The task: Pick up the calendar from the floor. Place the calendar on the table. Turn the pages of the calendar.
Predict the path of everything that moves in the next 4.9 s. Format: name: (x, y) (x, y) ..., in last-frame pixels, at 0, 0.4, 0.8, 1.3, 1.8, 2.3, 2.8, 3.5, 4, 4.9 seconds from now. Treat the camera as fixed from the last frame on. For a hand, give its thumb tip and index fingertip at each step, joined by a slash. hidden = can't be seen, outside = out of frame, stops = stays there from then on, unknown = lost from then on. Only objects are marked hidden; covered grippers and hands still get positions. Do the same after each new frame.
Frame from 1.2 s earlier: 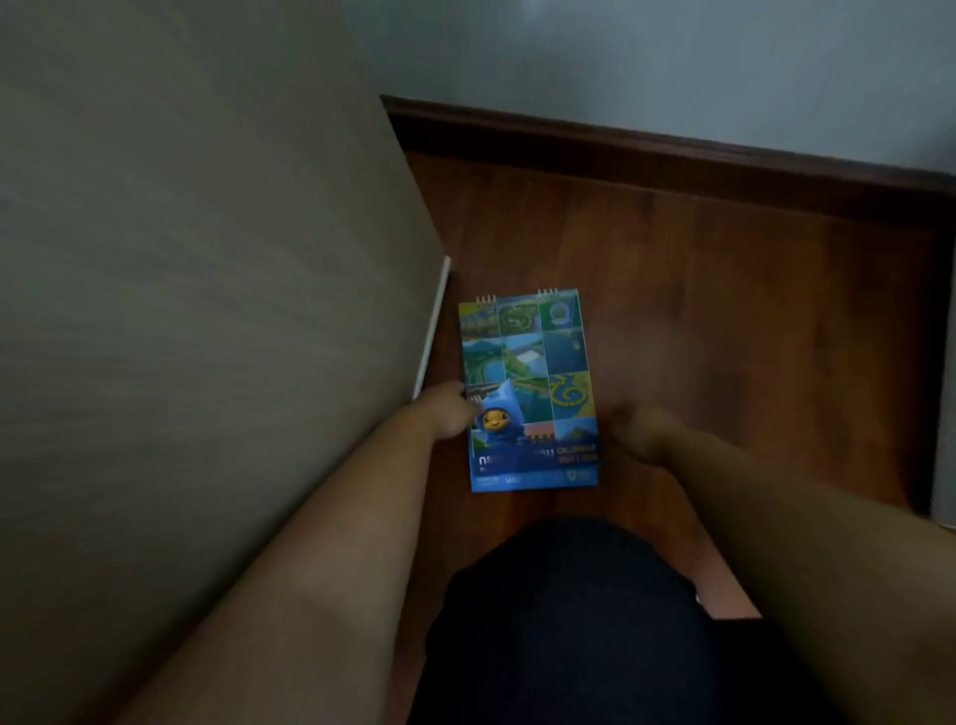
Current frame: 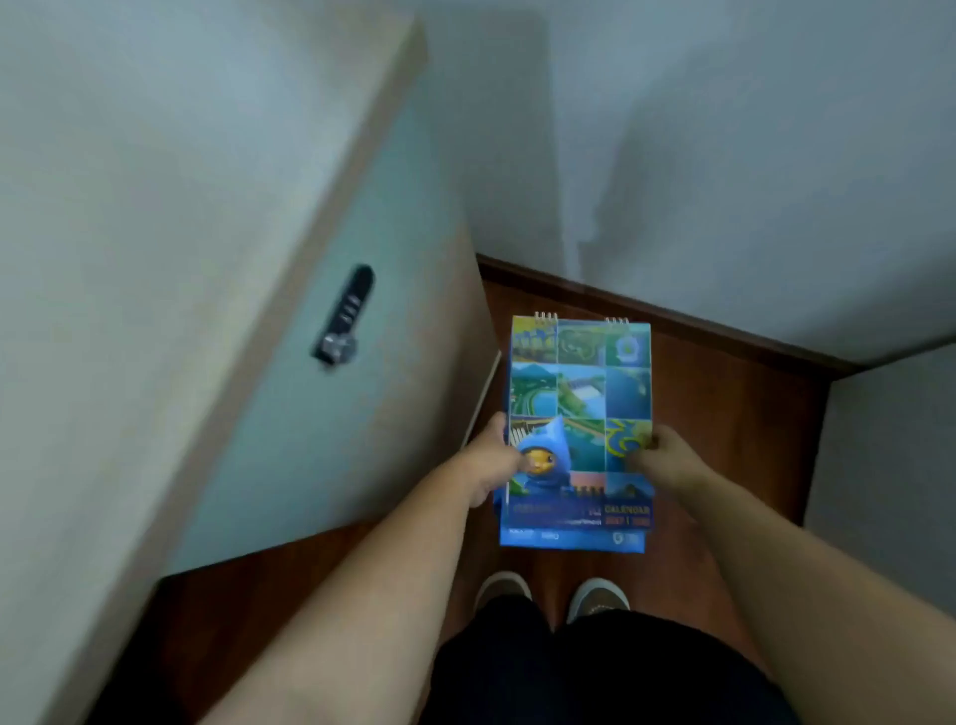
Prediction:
blue spiral-bound desk calendar: (578, 432) (646, 400) hidden hidden hidden hidden hidden hidden hidden hidden
left hand: (537, 472)/(513, 426) (488, 460)/(512, 333) unknown
right hand: (617, 463)/(621, 447) (858, 159)/(758, 250) unknown

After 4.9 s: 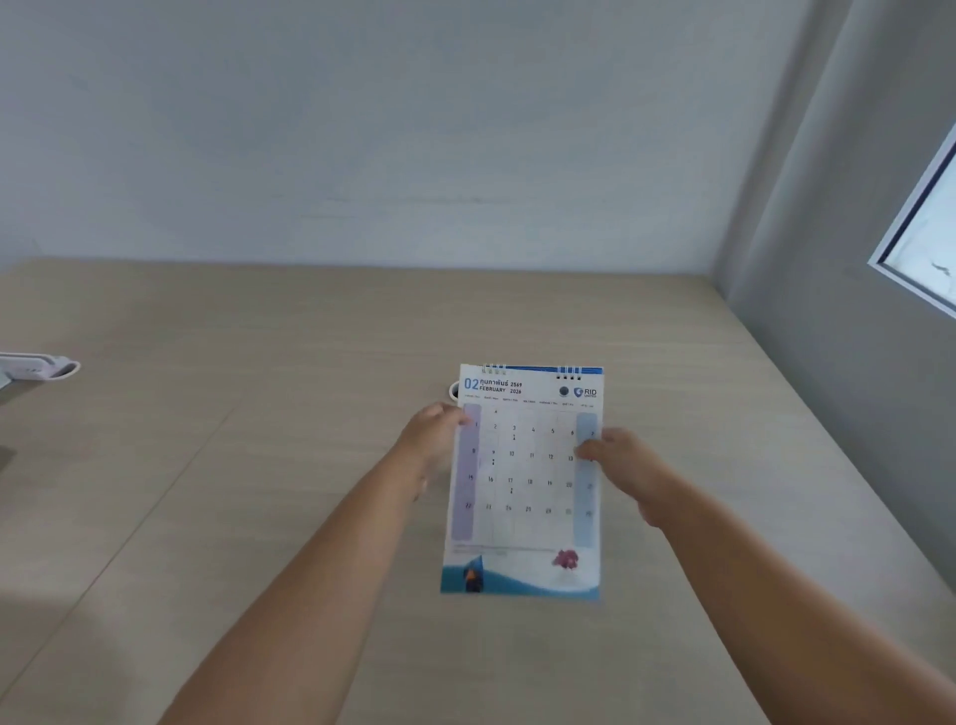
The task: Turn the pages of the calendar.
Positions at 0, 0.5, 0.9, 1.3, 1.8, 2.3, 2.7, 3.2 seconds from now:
blue spiral-bound desk calendar: (526, 471) (520, 456) (522, 458) (535, 487) (523, 460) (515, 452) (509, 402) (508, 413)
left hand: (471, 418)/(473, 422) (466, 388)/(486, 397) (490, 472)/(486, 432) (460, 428)/(464, 440) (449, 404)/(452, 400) (457, 366)/(468, 390) (454, 328)/(463, 346) (457, 338)/(465, 371)
right hand: (579, 449)/(572, 447) (590, 407)/(589, 394) (562, 460)/(561, 424) (599, 422)/(590, 427) (594, 398)/(587, 400) (570, 374)/(576, 391) (565, 337)/(564, 351) (565, 344)/(560, 369)

